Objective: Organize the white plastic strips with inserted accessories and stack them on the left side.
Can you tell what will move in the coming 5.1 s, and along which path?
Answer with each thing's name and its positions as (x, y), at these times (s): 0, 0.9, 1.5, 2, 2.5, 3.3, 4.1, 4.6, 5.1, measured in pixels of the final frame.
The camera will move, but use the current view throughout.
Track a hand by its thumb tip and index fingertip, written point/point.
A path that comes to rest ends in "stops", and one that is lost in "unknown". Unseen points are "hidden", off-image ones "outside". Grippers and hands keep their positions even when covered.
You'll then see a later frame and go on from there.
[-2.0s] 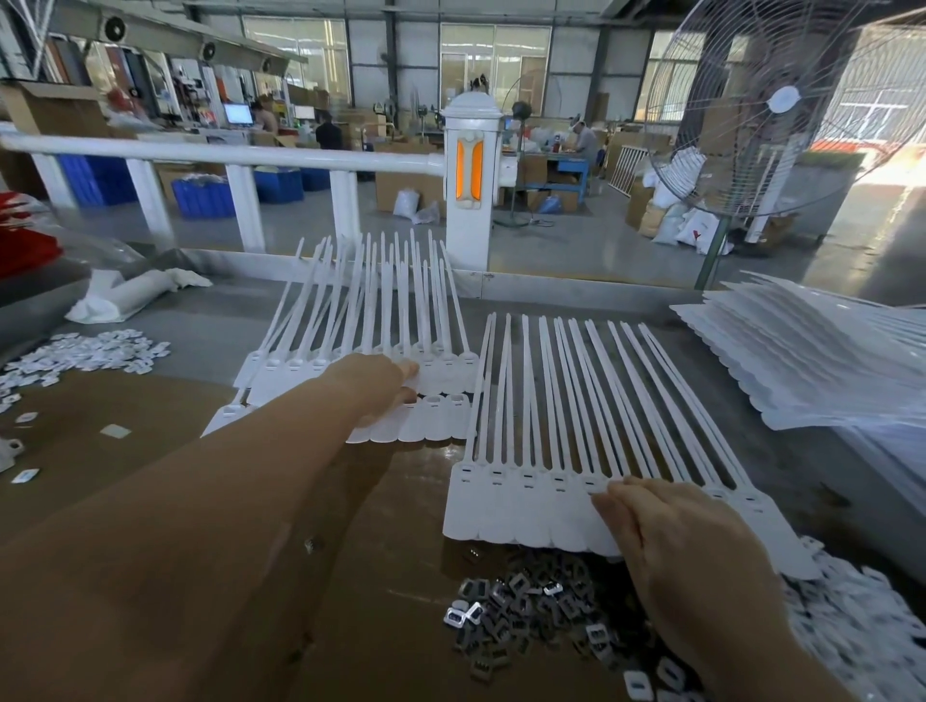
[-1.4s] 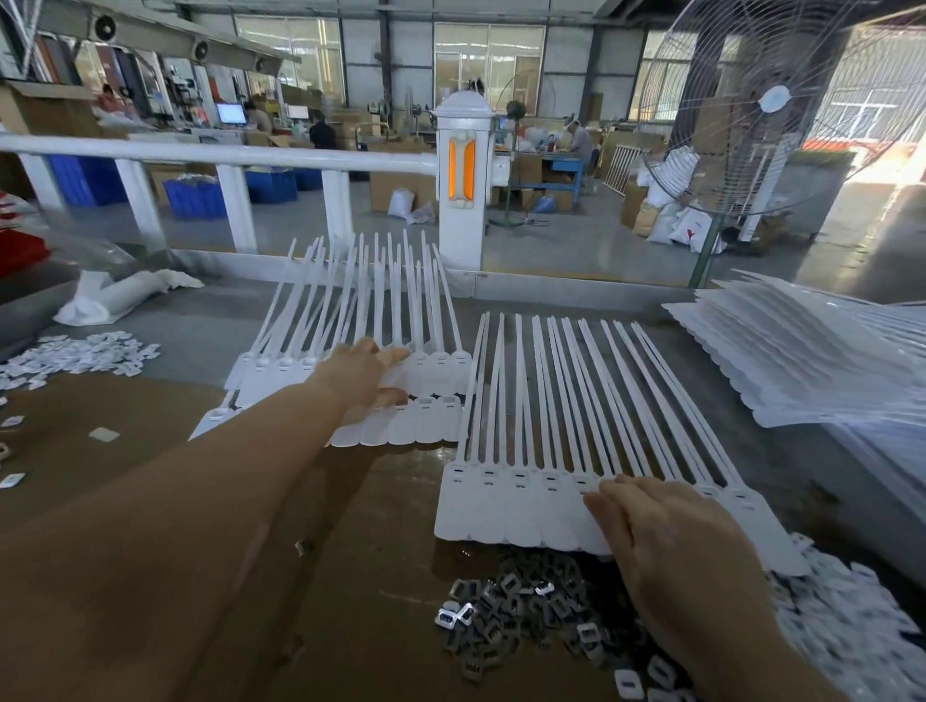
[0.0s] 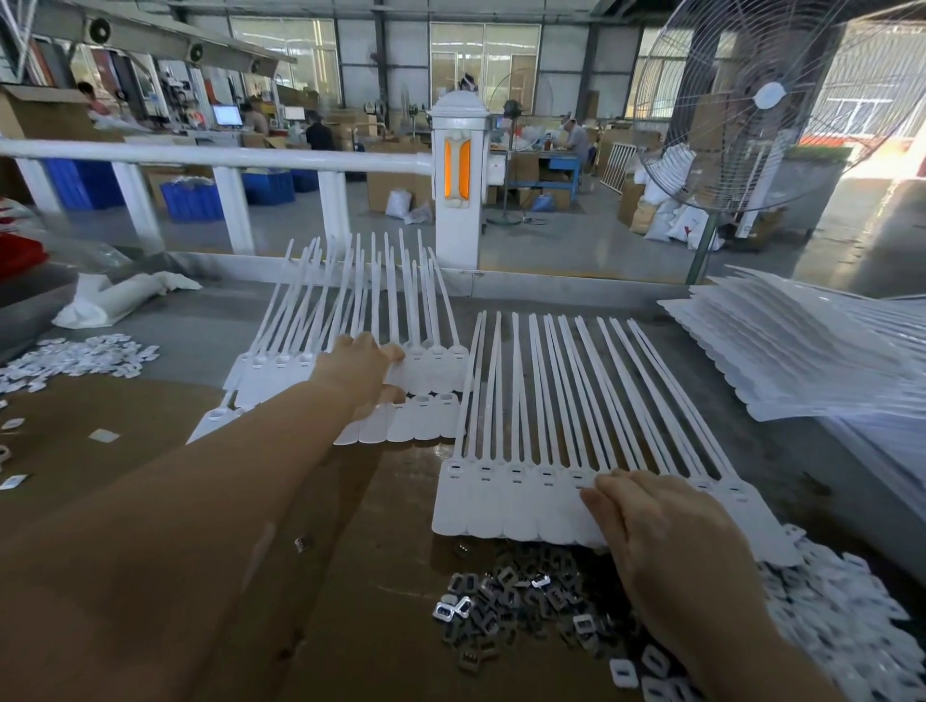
sheet of white plastic seal strips: (353, 324) (356, 325) (356, 325) (357, 322) (368, 315) (375, 278) (402, 216) (511, 296) (458, 89)
left hand: (403, 392)/(398, 347) (396, 395)/(399, 348) (396, 393)/(408, 344) (406, 395)/(409, 330) (430, 356)/(431, 303) (440, 309)/(439, 257) (473, 276)/(458, 229) (570, 370)/(562, 306) (558, 188)/(542, 105)
right hand: (589, 490)/(599, 503) (589, 484)/(600, 503) (588, 494)/(601, 507) (590, 490)/(601, 503) (590, 486)/(601, 505) (595, 496)/(600, 508) (588, 505)/(600, 504) stops

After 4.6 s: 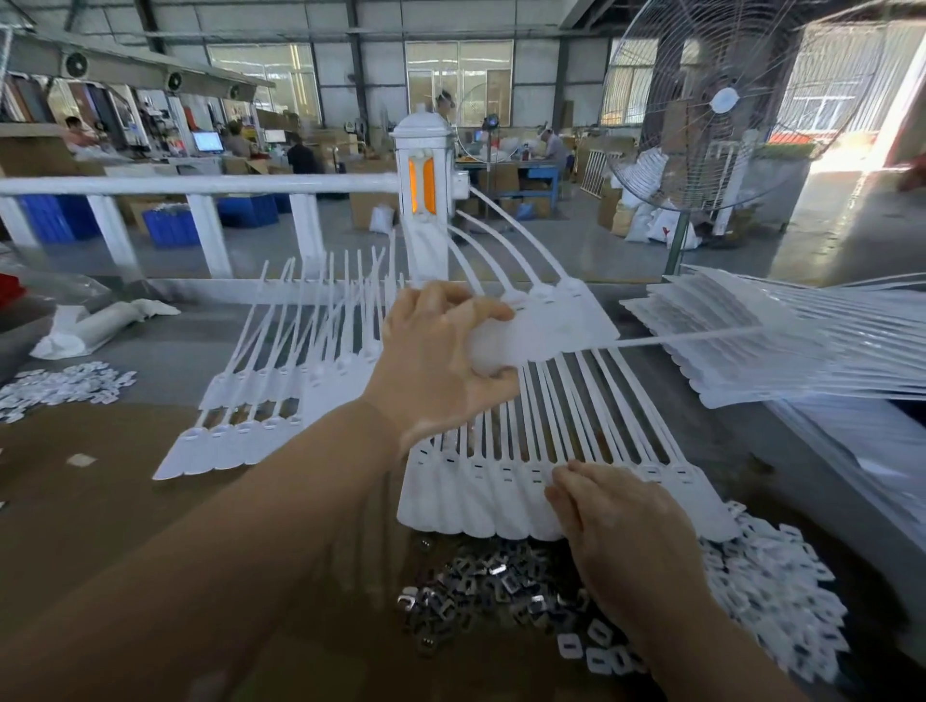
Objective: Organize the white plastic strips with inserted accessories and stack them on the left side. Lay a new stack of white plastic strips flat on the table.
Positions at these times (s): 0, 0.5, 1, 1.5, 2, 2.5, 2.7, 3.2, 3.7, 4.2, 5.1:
sheet of white plastic seal strips: (456, 304) (386, 121) (301, 46) (514, 332) (545, 428) (545, 438) (539, 439) (539, 440) (533, 445) stops
left hand: (513, 369)/(508, 310) (480, 205)/(464, 132) (442, 111)/(393, 23) (560, 398)/(562, 339) (625, 528)/(620, 457) (532, 434)/(523, 411) (444, 426)/(451, 420) (440, 448)/(441, 433) (449, 452)/(443, 434) (453, 461)/(444, 424) (447, 465)/(444, 418)
right hand: (549, 498)/(559, 488) (550, 498)/(558, 483) (550, 506)/(560, 491) (575, 465)/(582, 506) (644, 449)/(649, 511) (620, 455)/(629, 510) (573, 479)/(566, 488) (550, 506)/(550, 501) (549, 513)/(553, 509) stops

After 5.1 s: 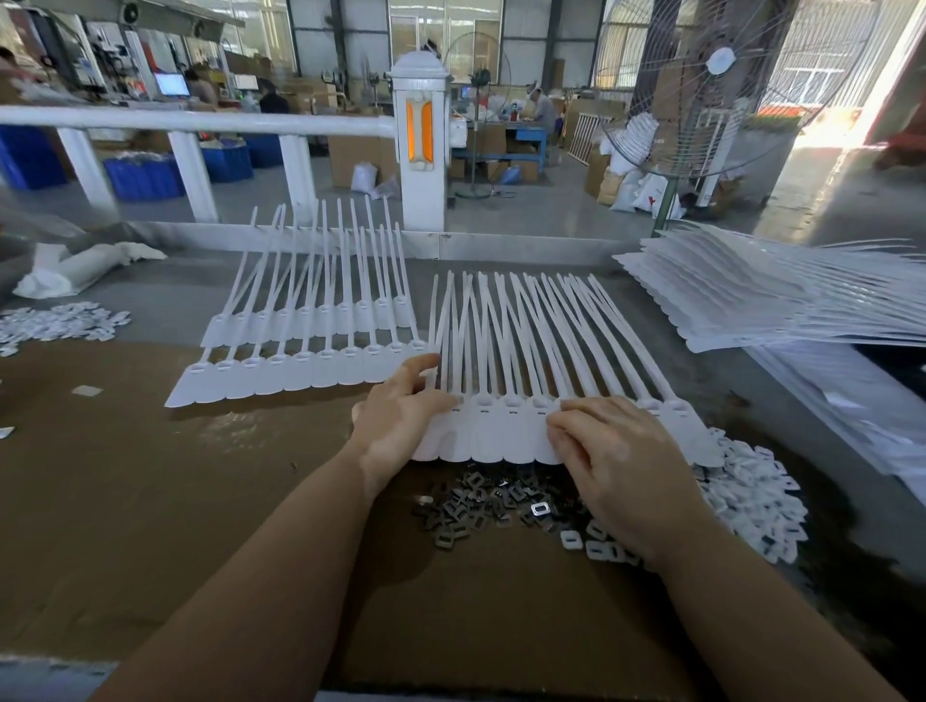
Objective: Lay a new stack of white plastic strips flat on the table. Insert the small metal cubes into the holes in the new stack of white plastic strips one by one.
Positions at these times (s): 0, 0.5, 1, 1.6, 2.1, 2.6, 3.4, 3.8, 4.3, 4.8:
left hand: (456, 392)/(450, 353) (452, 423)/(462, 360) (453, 383)/(455, 369) (435, 368)/(442, 396) (458, 373)/(455, 397) (461, 372)/(456, 408) (475, 392)/(474, 389) (470, 371)/(470, 363) (387, 442)/(390, 416) (308, 463)/(347, 453)
right hand: (557, 431)/(554, 431) (559, 431)/(551, 426) (572, 425)/(572, 429) (573, 414)/(589, 440) (565, 408)/(594, 443) (562, 416)/(590, 446) (569, 419)/(565, 426) (562, 420)/(559, 433) stops

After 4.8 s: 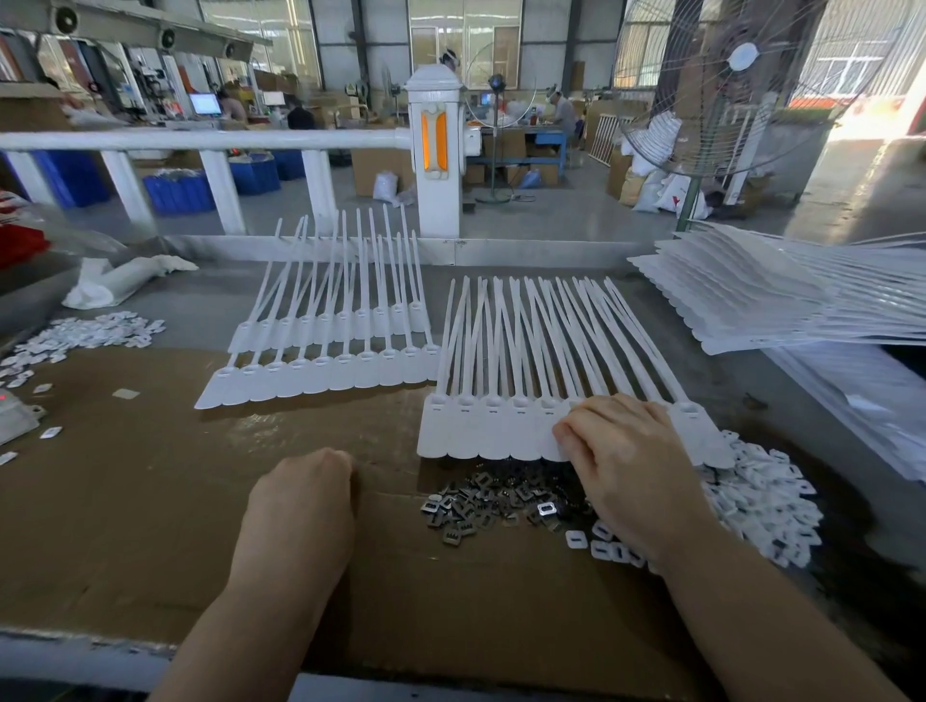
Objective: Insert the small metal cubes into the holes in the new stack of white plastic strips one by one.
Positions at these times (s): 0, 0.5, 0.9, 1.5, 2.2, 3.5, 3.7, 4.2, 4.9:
small metal insert: hidden (432, 500) (431, 499) (442, 375) (438, 401) stops
left hand: (324, 462)/(361, 453) (426, 477)/(434, 456) (432, 474)/(431, 467) (438, 366)/(440, 371) (436, 393)/(438, 395) (408, 401)/(442, 397) (400, 400)/(440, 398) (395, 390)/(437, 391) (386, 391)/(435, 392)

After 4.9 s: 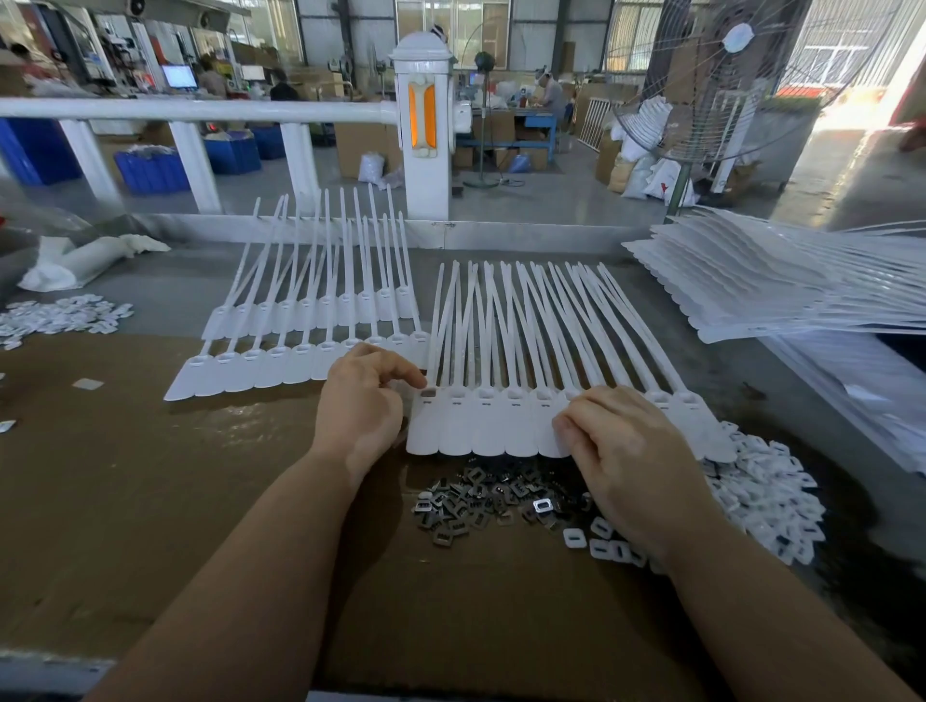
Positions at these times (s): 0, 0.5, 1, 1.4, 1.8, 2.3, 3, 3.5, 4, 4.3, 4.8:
small metal insert: hidden hidden hidden (530, 473) (472, 387) (451, 377) (458, 390) stops
left hand: (372, 382)/(424, 382) (494, 427)/(500, 425) (544, 477)/(562, 462) (542, 462)/(545, 468) (470, 372)/(482, 382) (451, 379)/(458, 368) (455, 376)/(462, 374) (425, 378)/(458, 369) (487, 406)/(500, 419) (530, 471)/(538, 469) (534, 482)/(537, 482)

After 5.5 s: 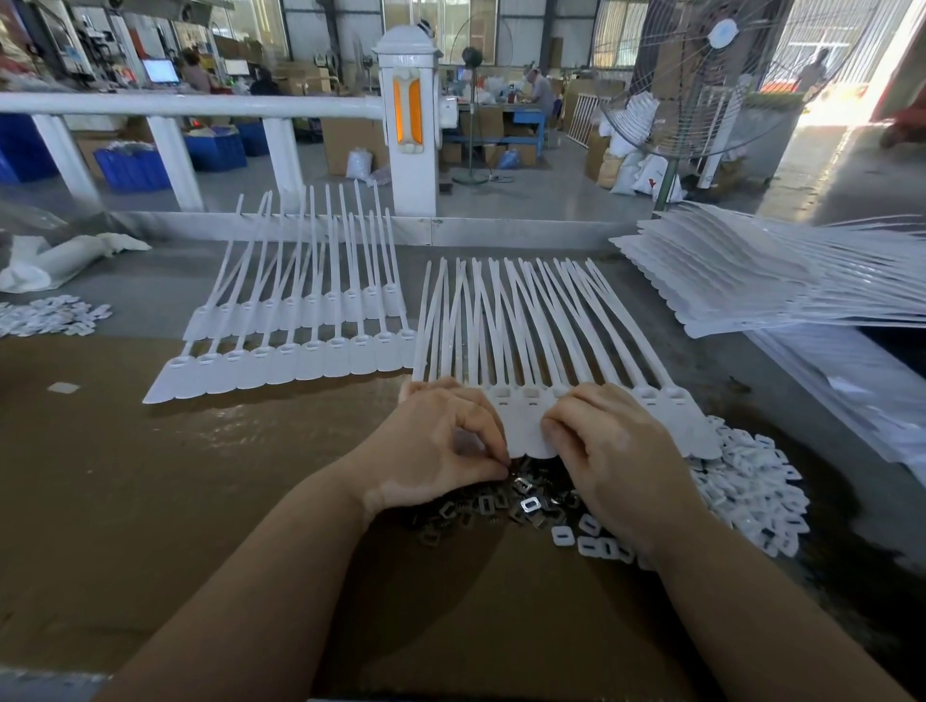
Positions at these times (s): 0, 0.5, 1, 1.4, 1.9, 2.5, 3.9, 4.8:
small metal insert: hidden hidden (521, 480) (481, 396) (471, 388) (474, 391) (472, 395) hidden
left hand: (516, 471)/(511, 470) (529, 463)/(535, 466) (531, 476)/(531, 479) (478, 386)/(485, 391) (468, 370)/(473, 374) (474, 379)/(476, 382) (458, 384)/(480, 384) (541, 473)/(548, 469)

